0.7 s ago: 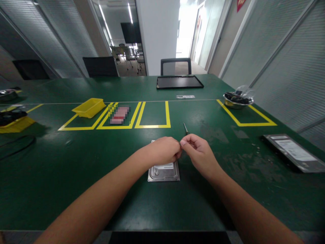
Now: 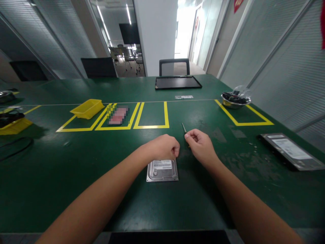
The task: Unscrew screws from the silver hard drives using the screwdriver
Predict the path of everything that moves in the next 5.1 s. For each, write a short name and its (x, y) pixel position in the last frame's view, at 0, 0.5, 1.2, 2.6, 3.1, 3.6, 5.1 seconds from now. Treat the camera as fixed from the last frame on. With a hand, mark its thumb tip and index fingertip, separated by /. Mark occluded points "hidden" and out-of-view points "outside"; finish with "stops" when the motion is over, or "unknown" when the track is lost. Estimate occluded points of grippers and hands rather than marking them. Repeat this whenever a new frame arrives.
black and yellow screwdriver: (185, 131) (185, 131) (185, 131) (188, 135) (184, 136) (184, 137) (167, 140)
left hand: (172, 156)/(175, 159) (172, 158)/(175, 159) (172, 159)/(175, 158) (169, 170)/(172, 161) (168, 169)/(171, 160) stops
right hand: (186, 135)/(186, 139) (187, 137)/(188, 139) (185, 143)/(186, 138) (200, 122)/(195, 122) (191, 127)/(188, 126) (190, 128)/(187, 126) (165, 143)/(162, 138)

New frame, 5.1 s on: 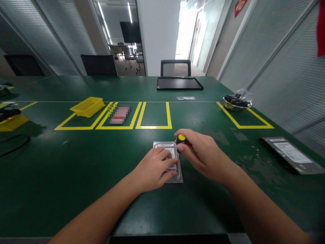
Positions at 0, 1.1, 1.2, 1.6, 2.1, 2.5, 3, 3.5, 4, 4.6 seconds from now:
left hand: (175, 172)/(179, 163) (174, 171)/(176, 162) (174, 171)/(177, 162) (174, 170)/(178, 162) (161, 148)/(162, 148) (160, 148)/(157, 138) (162, 150)/(155, 140) (161, 156)/(155, 141) (160, 159)/(155, 141) (161, 159)/(155, 141)
right hand: (180, 146)/(175, 140) (171, 138)/(173, 142) (177, 138)/(178, 143) (191, 146)/(185, 150) (186, 142)/(181, 148) (187, 142)/(176, 143) (188, 142)/(181, 148) (193, 141)/(184, 147) (196, 137)/(182, 146) (189, 139)/(184, 142)

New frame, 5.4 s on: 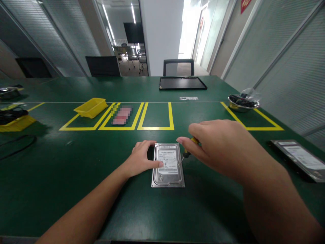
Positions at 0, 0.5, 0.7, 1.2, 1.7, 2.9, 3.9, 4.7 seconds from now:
right hand: (182, 140)/(198, 143) (193, 147)/(188, 149) (196, 147)/(182, 150) (194, 145)/(189, 147) (197, 143)/(189, 149) (192, 144)/(193, 146) (180, 136)/(198, 139) (199, 140)/(190, 145)

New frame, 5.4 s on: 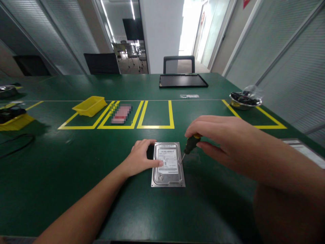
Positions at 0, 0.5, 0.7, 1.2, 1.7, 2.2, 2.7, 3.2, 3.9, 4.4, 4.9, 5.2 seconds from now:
right hand: (203, 140)/(192, 144) (201, 140)/(189, 147) (200, 141)/(189, 146) (194, 140)/(191, 145) (196, 143)/(197, 144) (198, 142)/(192, 147) (199, 139)/(189, 143) (202, 138)/(187, 144) (191, 140)/(199, 140) (185, 136)/(199, 137) (189, 143)/(193, 143) (198, 141)/(190, 146)

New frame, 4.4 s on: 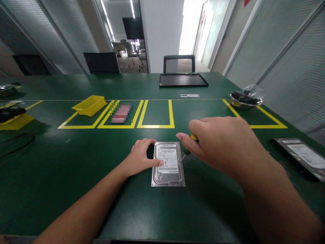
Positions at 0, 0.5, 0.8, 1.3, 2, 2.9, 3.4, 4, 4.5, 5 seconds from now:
right hand: (183, 135)/(197, 136) (187, 142)/(191, 142) (196, 140)/(187, 146) (192, 140)/(186, 148) (193, 139)/(187, 142) (183, 137)/(204, 142) (191, 138)/(194, 141) (196, 141)/(190, 148) (198, 140)/(184, 143) (198, 142)/(188, 145)

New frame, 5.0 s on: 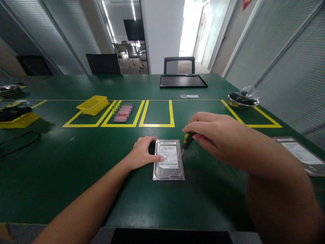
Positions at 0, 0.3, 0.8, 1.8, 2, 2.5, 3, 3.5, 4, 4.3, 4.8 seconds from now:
black and yellow screwdriver: (186, 143) (188, 145) (189, 148) (188, 150) (186, 150) (186, 148) (188, 146) stops
right hand: (196, 134)/(188, 137) (197, 137)/(189, 141) (198, 139)/(192, 144) (185, 142)/(196, 141) (183, 140)/(195, 140) (185, 143)/(190, 143) (199, 139)/(186, 141) (195, 139)/(189, 137) (188, 140)/(196, 142) (188, 138)/(196, 139) (192, 137)/(188, 139)

